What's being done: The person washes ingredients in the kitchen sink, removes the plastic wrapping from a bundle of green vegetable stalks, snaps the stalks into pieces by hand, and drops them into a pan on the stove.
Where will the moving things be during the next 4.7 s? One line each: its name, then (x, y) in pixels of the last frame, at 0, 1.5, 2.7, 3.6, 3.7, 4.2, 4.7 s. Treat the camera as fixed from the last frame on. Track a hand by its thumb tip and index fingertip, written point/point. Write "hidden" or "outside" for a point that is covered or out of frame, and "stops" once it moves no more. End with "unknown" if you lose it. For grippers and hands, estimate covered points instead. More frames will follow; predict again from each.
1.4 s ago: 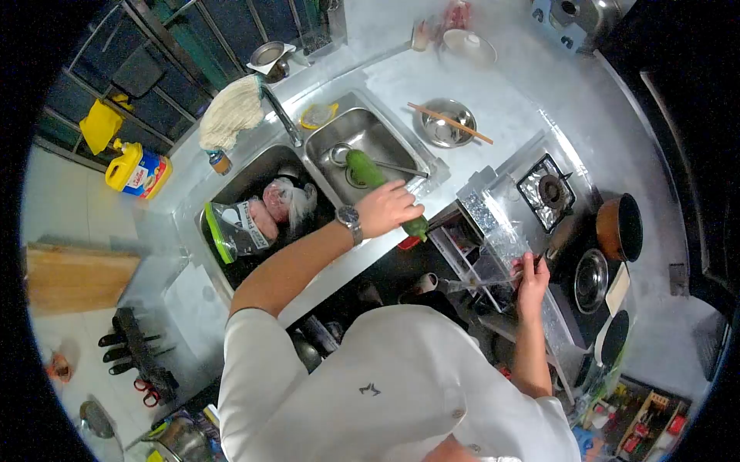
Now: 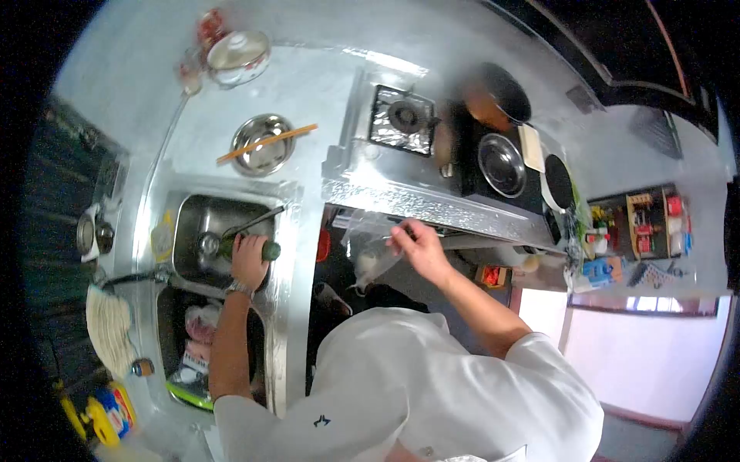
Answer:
clear plastic wrap: (370, 246) (350, 299) (265, 397) (240, 433) (240, 431) (251, 440) (282, 423)
black-handled knife: (399, 229) (344, 197) (246, 367) outside outside outside outside
left hand: (266, 260)/(264, 237) (352, 315)/(347, 301) (291, 396)/(281, 381) (265, 436)/(254, 425) (266, 435)/(256, 422) (269, 444)/(260, 432) (289, 436)/(279, 414)
right hand: (393, 229)/(394, 237) (365, 247)/(353, 235) (303, 436)/(283, 440) outside outside outside (336, 397)/(327, 389)

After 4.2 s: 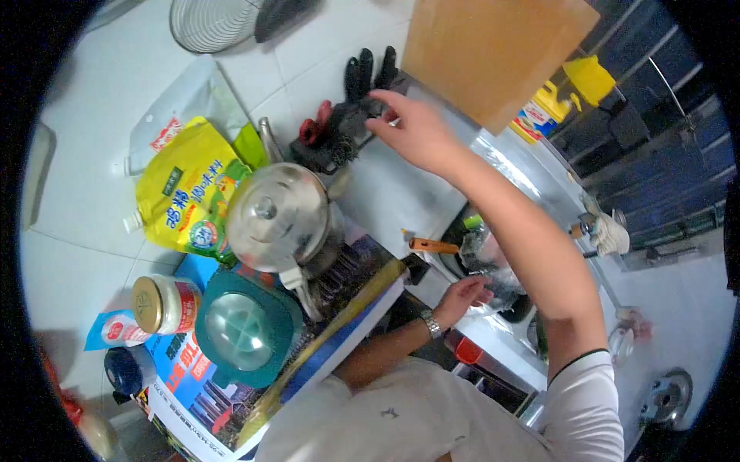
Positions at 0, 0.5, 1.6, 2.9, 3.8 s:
clear plastic wrap: (491, 268) (522, 335) (489, 392) hidden hidden
left hand: (481, 284)/(489, 282) (515, 335)/(521, 334) (478, 395)/(476, 396) (388, 381)/(388, 374) (405, 397)/(412, 383)
right hand: (371, 126)/(378, 109) (511, 386)/(506, 376) (484, 409)/(482, 404) (472, 351)/(476, 349) (437, 441)/(439, 436)

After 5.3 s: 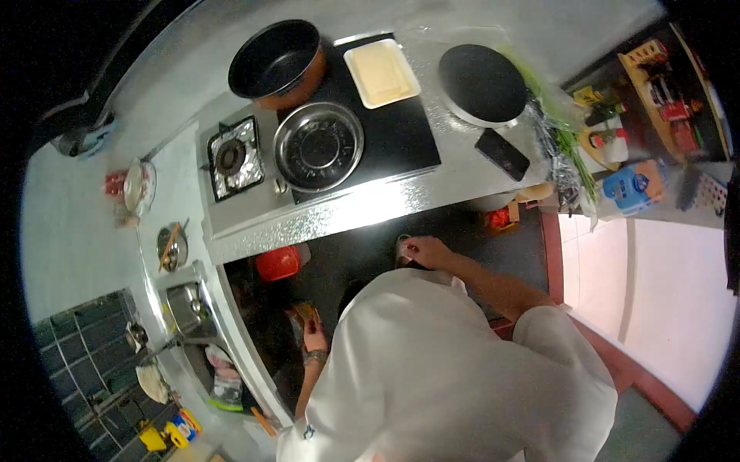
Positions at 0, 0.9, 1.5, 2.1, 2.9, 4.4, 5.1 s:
cream rectangular tray: (382, 73) (374, 71) (391, 70) (382, 71) (304, 106) (155, 273) (161, 272)
left hand: (318, 321)/(308, 314) (310, 317)/(305, 317) (315, 330)/(309, 333) (328, 322)/(321, 323) (273, 256)/(278, 240) (147, 288)/(153, 279) (159, 286)/(164, 280)
right hand: (404, 255)/(404, 245) (357, 100)/(376, 64) (357, 86)/(375, 45) (356, 80)/(374, 42) (287, 115)/(272, 66) (231, 270)/(238, 251) (245, 281)/(252, 262)

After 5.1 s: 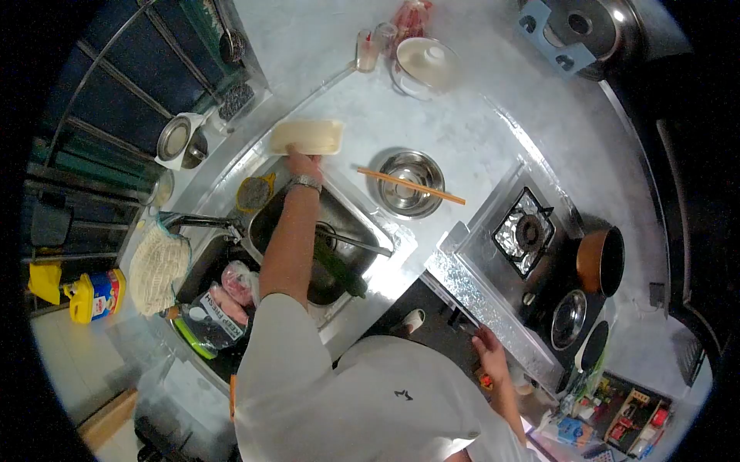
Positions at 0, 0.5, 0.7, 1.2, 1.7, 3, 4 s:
round yellow sponge: (256, 192) (256, 192) (258, 188) (290, 154) (326, 100) (339, 91) (328, 109)
left hand: (289, 144)/(294, 145) (292, 176)/(278, 169) (258, 194)/(244, 183) (271, 150)/(302, 137) (336, 93)/(330, 83) (357, 104)/(354, 88) (352, 115)/(337, 105)
right hand: (474, 339)/(481, 326) (465, 337)/(471, 321) (464, 335)/(471, 320) (453, 333)/(458, 318) (447, 339)/(454, 328) (442, 330)/(448, 318) (436, 328)/(440, 315)

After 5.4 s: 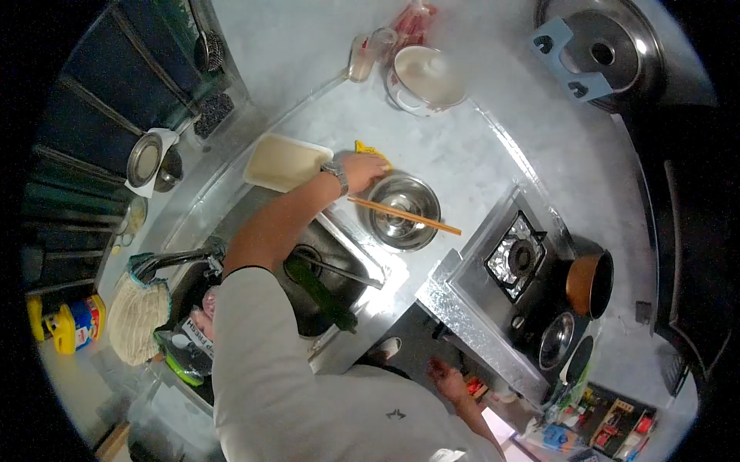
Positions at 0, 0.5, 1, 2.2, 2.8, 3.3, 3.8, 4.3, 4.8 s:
round yellow sponge: (370, 156) (305, 149) (232, 218) (230, 225) stops
left hand: (375, 176)/(387, 171) (297, 150)/(301, 144) (245, 227)/(241, 215) (383, 382)/(378, 369) (292, 378)/(289, 363) (369, 351)/(366, 337) (388, 358)/(384, 344) (271, 410)/(266, 397) (228, 408)/(225, 397)
right hand: (430, 371)/(435, 360) (439, 370)/(441, 358) (433, 365)/(433, 347) (463, 380)/(461, 370) (406, 376)/(404, 364) (488, 374)/(484, 368) (497, 363)/(489, 361) (329, 366)/(322, 355) (201, 274)/(207, 265)

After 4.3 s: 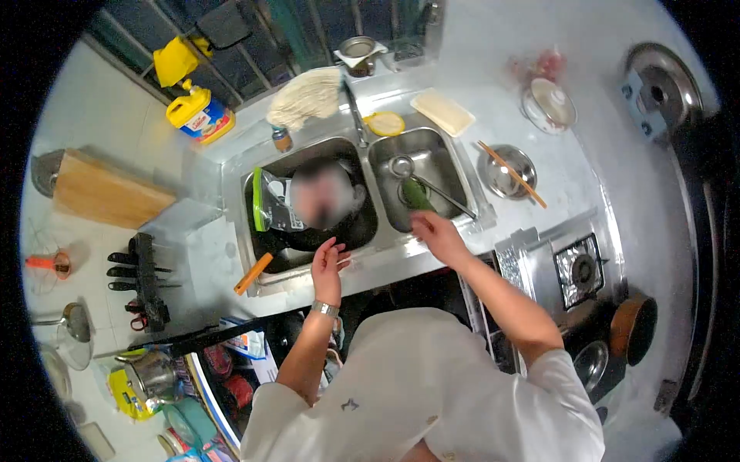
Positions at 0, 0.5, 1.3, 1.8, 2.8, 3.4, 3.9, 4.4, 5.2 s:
left hand: (332, 247)/(335, 238) (286, 240)/(290, 234) (288, 194)/(295, 189) (290, 167)/(298, 163) (303, 170)/(309, 164) (301, 188)/(298, 177) (292, 195)/(300, 186) (304, 205)/(306, 202) (373, 213)/(379, 206)
right hand: (416, 224)/(414, 217) (351, 134)/(357, 133) (296, 156)/(292, 161) (283, 172)/(292, 167) (312, 155)/(303, 154) (342, 157)/(341, 145) (296, 184)/(301, 176) (355, 212)/(359, 206) (538, 361)/(537, 360)

